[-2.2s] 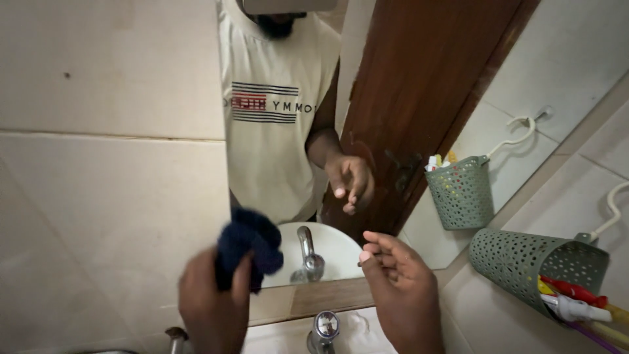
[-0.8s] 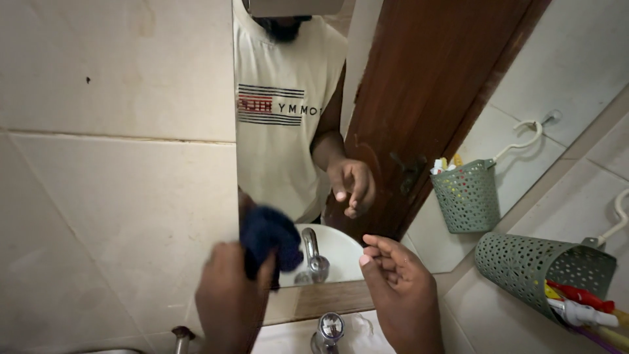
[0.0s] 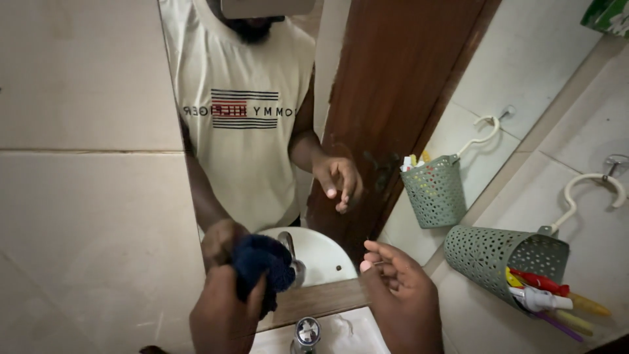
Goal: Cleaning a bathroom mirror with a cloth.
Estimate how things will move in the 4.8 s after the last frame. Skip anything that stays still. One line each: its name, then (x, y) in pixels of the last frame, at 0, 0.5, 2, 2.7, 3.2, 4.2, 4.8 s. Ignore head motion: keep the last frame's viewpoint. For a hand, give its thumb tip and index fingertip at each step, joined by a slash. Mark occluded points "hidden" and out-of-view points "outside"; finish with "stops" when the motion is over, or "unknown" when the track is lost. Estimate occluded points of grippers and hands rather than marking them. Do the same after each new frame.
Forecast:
dark blue cloth: (261, 269) (219, 181) (300, 242) (316, 263) (280, 268) (284, 276) (224, 290)
left hand: (259, 269)/(232, 275) (229, 180)/(193, 205) (304, 246)/(278, 257) (247, 230)/(197, 179) (248, 240)/(191, 178) (244, 238)/(192, 178) (242, 241)/(189, 180)
right hand: (363, 267)/(369, 245) (372, 269)/(377, 246) (284, 284)/(316, 250) (304, 272)/(338, 264) (265, 285)/(294, 260) (273, 295)/(293, 274) (212, 301)/(210, 277)

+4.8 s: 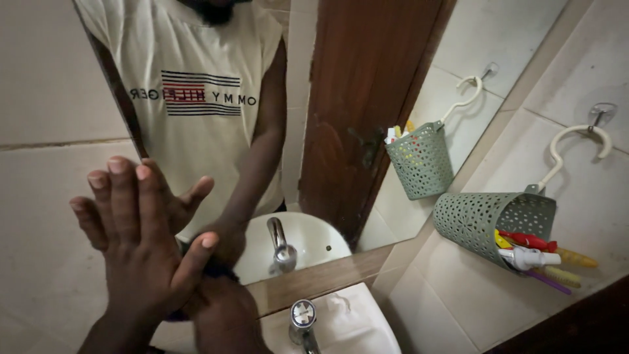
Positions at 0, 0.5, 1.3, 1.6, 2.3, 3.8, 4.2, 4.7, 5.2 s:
dark blue cloth: (203, 288) (366, 218) (393, 225) (390, 227) (408, 222) (394, 207) (392, 171) (395, 187) (377, 194)
left hand: (210, 235)/(140, 173) (214, 233)/(142, 171) (222, 234)/(148, 174) (226, 233)/(148, 174) (229, 229)/(148, 168) (224, 231)/(143, 169) stops
right hand: (192, 301)/(187, 277) (358, 222)/(392, 207) (404, 219)/(417, 219) (397, 223)/(416, 223) (417, 213)/(427, 208) (400, 203)/(428, 191) (387, 170)/(423, 152) (396, 181)/(429, 173) (355, 213)/(390, 184)

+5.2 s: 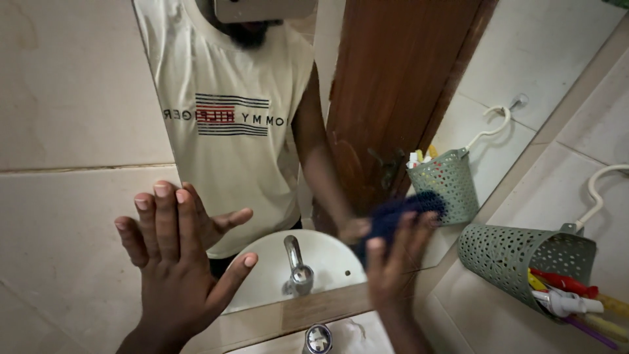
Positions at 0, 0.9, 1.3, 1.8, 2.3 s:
dark blue cloth: (399, 222) (400, 227) (438, 216) (434, 217) (381, 224)
right hand: (375, 240)/(412, 213) (388, 228)/(425, 206) (443, 208)/(475, 200) (435, 211)/(467, 200) (354, 247)/(379, 216)

